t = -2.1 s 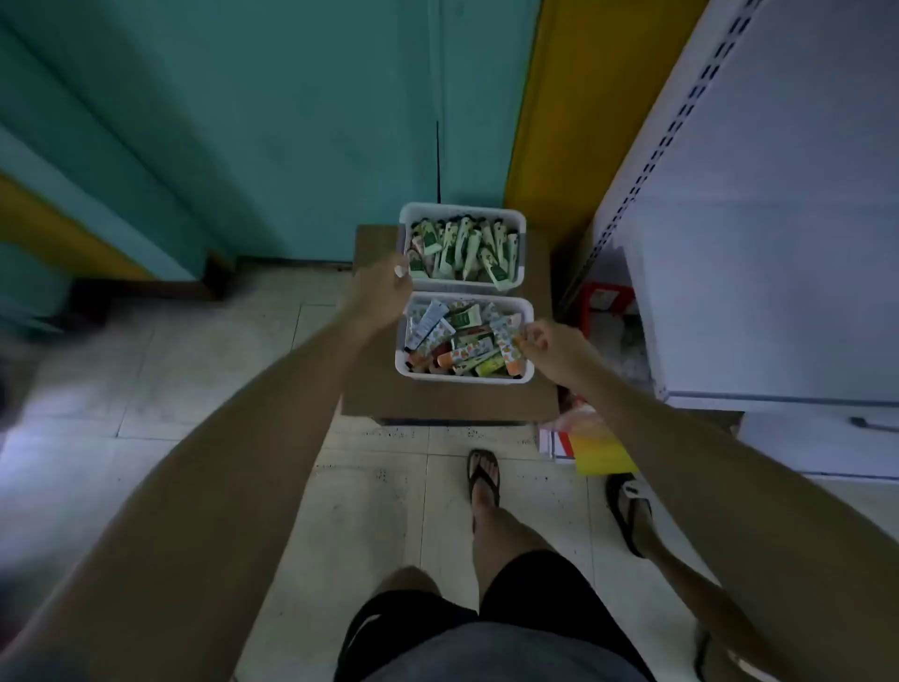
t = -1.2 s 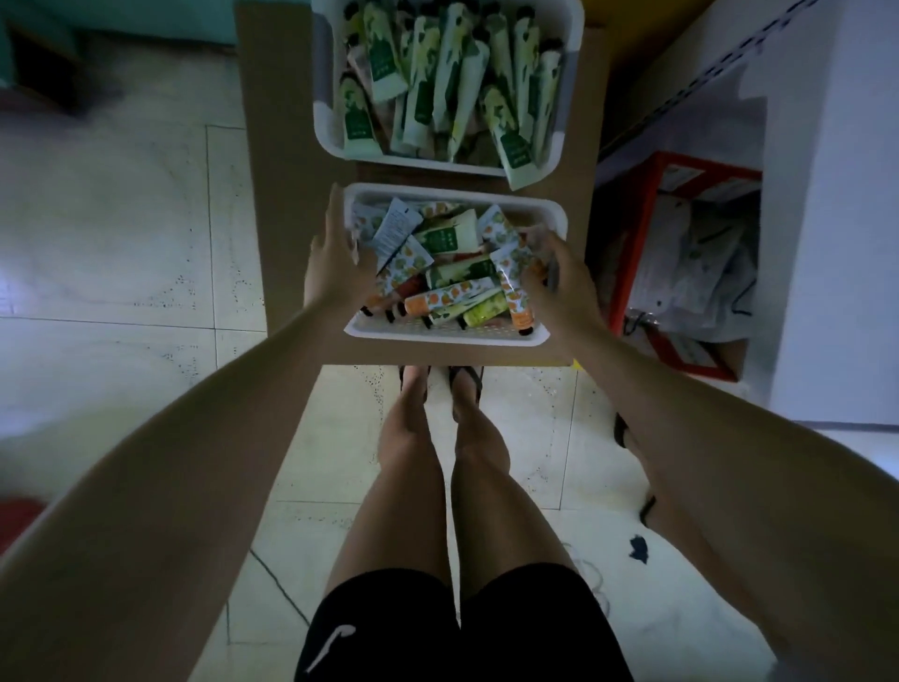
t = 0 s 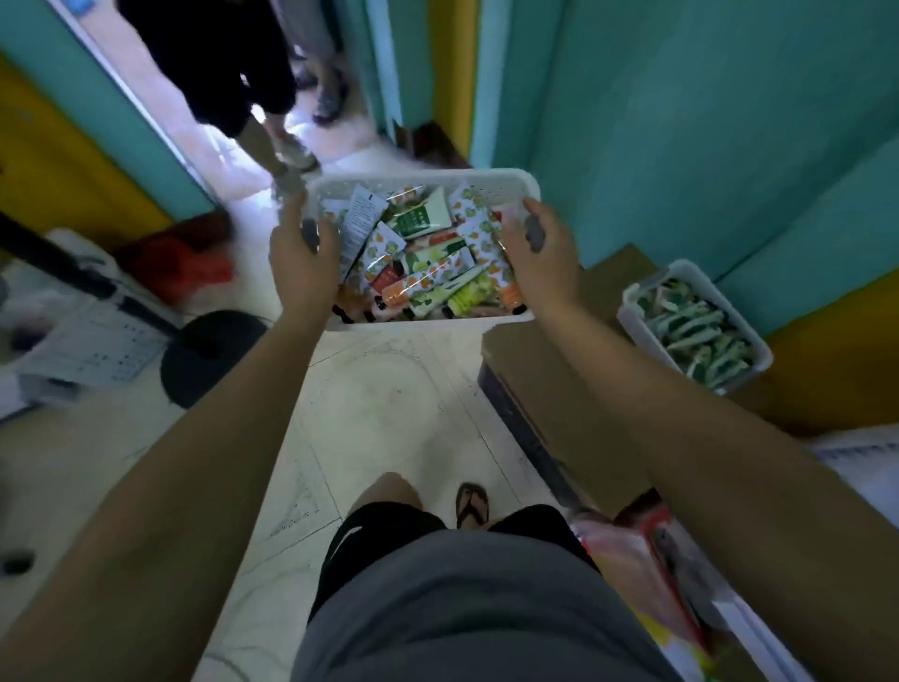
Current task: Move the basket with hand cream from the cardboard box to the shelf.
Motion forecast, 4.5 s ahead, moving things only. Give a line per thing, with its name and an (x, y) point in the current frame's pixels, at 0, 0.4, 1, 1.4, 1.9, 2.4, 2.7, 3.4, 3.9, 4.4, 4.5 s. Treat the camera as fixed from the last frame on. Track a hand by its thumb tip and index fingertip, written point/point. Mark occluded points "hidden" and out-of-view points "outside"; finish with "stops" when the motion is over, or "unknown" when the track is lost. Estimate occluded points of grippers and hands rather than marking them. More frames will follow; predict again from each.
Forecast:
white basket of mixed-color hand cream tubes: (421, 249) (31, 383) outside outside outside outside outside outside outside outside outside
left hand: (323, 217)/(303, 188) outside outside outside outside outside outside outside outside outside outside
right hand: (508, 216)/(521, 200) (79, 297)/(99, 272) outside outside outside outside outside outside outside outside outside

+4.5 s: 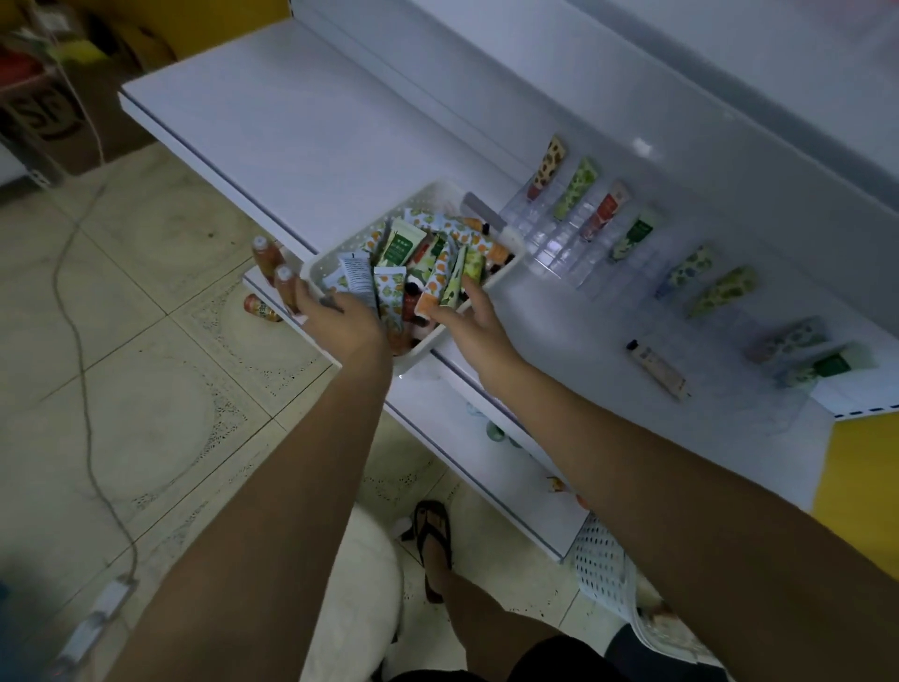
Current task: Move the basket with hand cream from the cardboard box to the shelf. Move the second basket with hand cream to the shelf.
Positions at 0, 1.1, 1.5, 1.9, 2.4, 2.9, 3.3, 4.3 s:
white basket of mixed-color hand cream tubes: (412, 271) (436, 168) (447, 160) (448, 164) (448, 164) hidden hidden hidden
left hand: (328, 295)/(298, 282) (397, 181)/(357, 177) (410, 182)/(371, 168) (363, 259)/(346, 226) (476, 460)/(473, 427) outside outside unknown
right hand: (428, 306)/(459, 275) (424, 200)/(429, 196) (446, 176)/(455, 178) (402, 279)/(429, 241) (499, 540)/(529, 471) outside outside unknown

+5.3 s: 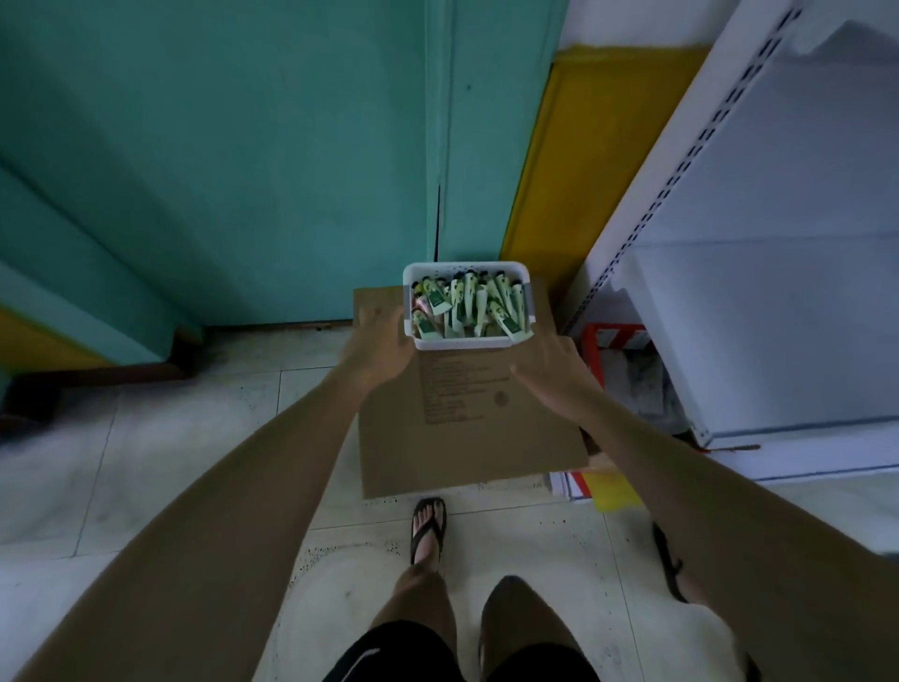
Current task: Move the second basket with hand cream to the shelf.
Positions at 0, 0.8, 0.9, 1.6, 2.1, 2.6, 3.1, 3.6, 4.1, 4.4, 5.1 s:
white basket of green hand cream tubes: (468, 304) (465, 303) (465, 306) (455, 373) (408, 396) (287, 670) outside hidden hidden hidden hidden
right hand: (509, 367)/(515, 324) (499, 303)/(519, 278) (496, 299)/(514, 277) (483, 369)/(506, 338) (433, 387)/(447, 350) (311, 670)/(274, 575) outside unknown

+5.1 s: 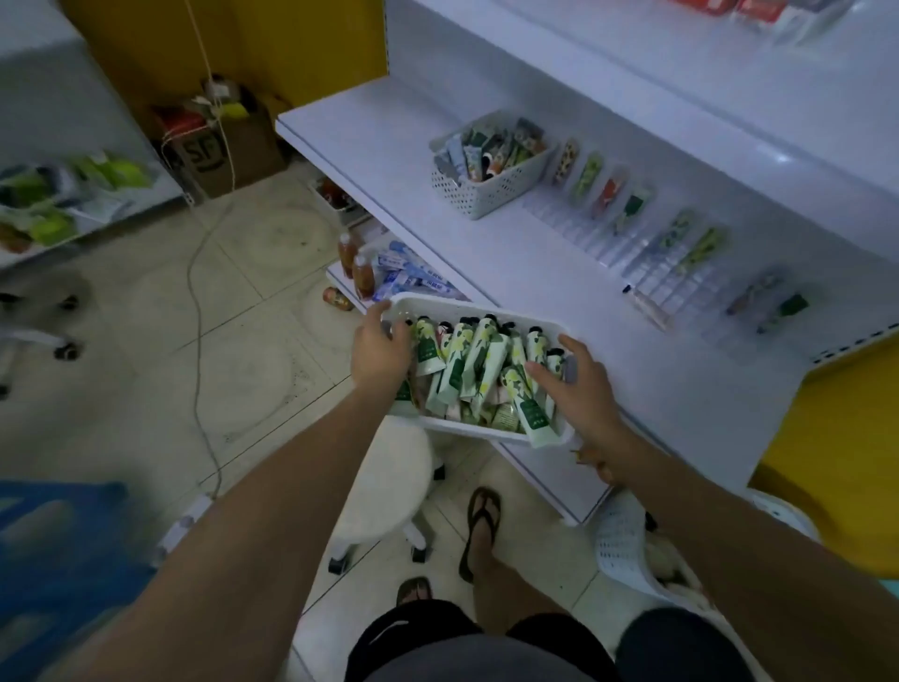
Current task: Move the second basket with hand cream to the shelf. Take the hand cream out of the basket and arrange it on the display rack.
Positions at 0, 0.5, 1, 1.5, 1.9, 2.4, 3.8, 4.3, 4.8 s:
white basket of green hand cream tubes: (479, 368) (500, 285) (485, 244) (471, 236) (472, 239) (470, 239) (511, 246) stops
pink hand cream tube with red label: (648, 308) (648, 308) (648, 308) (648, 308) (648, 308) (648, 308) (632, 276) (622, 276) (716, 287)
left hand: (398, 319)/(388, 302) (439, 233)/(424, 225) (431, 186)/(417, 185) (421, 180)/(414, 174) (427, 178)/(431, 184) (420, 192)/(423, 194) (490, 223)/(499, 219) (531, 224)/(539, 211) (586, 229)/(594, 225)
right hand: (524, 362)/(553, 333) (548, 270)/(568, 254) (529, 228)/(546, 221) (510, 211)/(542, 209) (511, 214)/(544, 205) (555, 210)/(558, 221) (626, 273)/(639, 277) (624, 275)/(630, 268) (731, 278)/(739, 284)

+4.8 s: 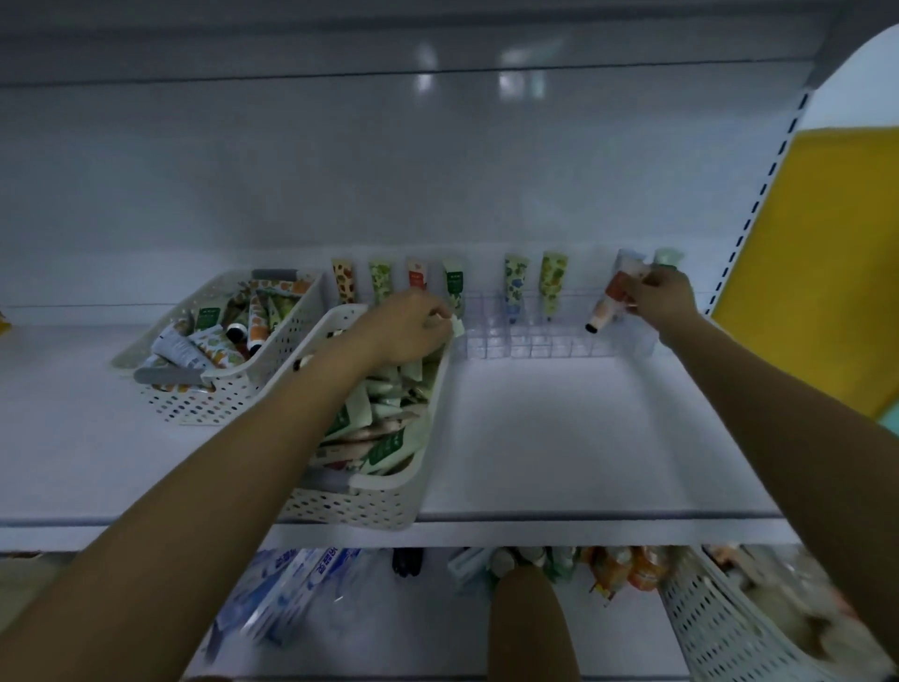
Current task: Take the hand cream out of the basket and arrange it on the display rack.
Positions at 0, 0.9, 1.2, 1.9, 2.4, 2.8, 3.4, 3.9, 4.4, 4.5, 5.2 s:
white basket of mixed-color hand cream tubes: (222, 342) (222, 342) (222, 342) (222, 342) (232, 335) (199, 345) (82, 378) (79, 368) (126, 341) (129, 336) (123, 334)
white basket of green hand cream tubes: (368, 415) (339, 417) (340, 418) (354, 416) (360, 417) (286, 437) (194, 444) (239, 379) (211, 358) (217, 352) (223, 350)
pink hand cream tube with red label: (614, 295) (593, 265) (588, 282) stops
left hand: (450, 319)/(449, 313) (460, 329)/(458, 301) (460, 328)/(457, 298) (297, 325)/(298, 313) (224, 384)/(227, 360) (170, 416)/(181, 416) (7, 457)/(37, 446) (116, 423)/(84, 393) (128, 383)/(101, 373) (129, 374)/(98, 370) (159, 337)/(186, 314)
right hand: (620, 277)/(625, 281) (609, 245)/(606, 230) (605, 268)/(604, 259) (404, 299)/(409, 290) (415, 355)/(432, 324) (348, 377)/(345, 349) (262, 396)/(286, 342) (268, 332)/(283, 298) (201, 388)/(211, 361) (202, 382)/(212, 359) (223, 322)/(217, 307)

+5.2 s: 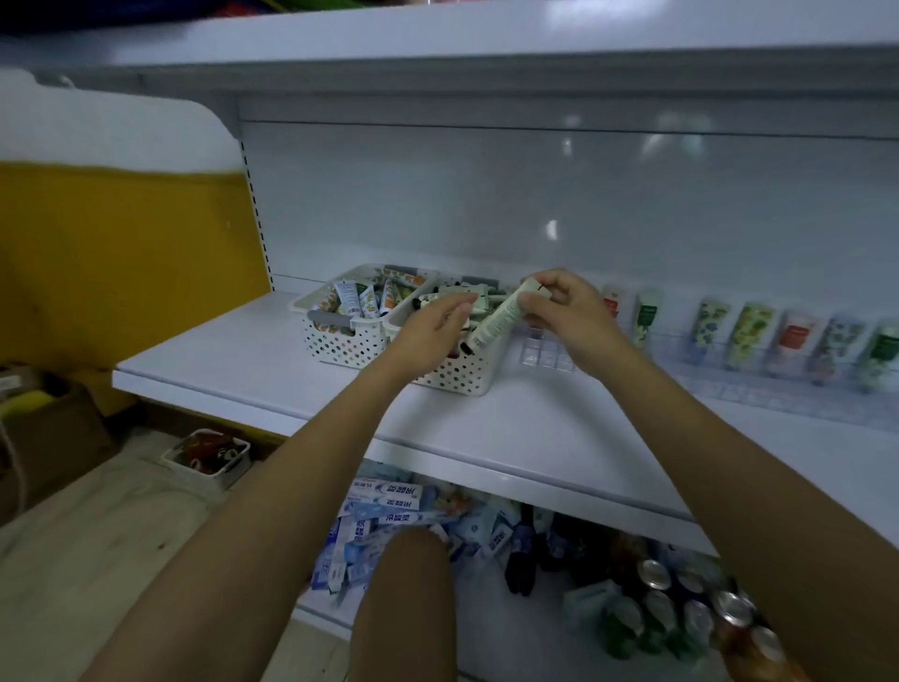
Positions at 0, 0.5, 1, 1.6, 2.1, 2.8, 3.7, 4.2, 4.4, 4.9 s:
pale green hand cream tube with dark green label: (503, 318) (530, 332) (552, 346) (561, 343) (677, 346) (702, 314) (661, 322) stops
pale green hand cream tube with dark green label: hidden (443, 324) (445, 321) (467, 291) (625, 316) (627, 313) (618, 315) (651, 308) (701, 304) (690, 306)
left hand: (469, 302)/(477, 292) (532, 357)/(512, 344) (424, 314)/(427, 314) (459, 304)/(449, 289) (626, 319)/(611, 312) (624, 322)/(616, 306) (619, 325)/(615, 309) (632, 333)/(636, 318) (639, 366)/(636, 352) (635, 371)/(637, 349)
right hand: (517, 299)/(520, 287) (523, 340)/(518, 337) (552, 339)/(555, 334) (561, 338)/(562, 330) (675, 340)/(692, 344) (702, 314)/(711, 315) (670, 324)/(682, 312) (656, 308)/(655, 310) (713, 310)/(719, 304) (704, 303)/(717, 289)

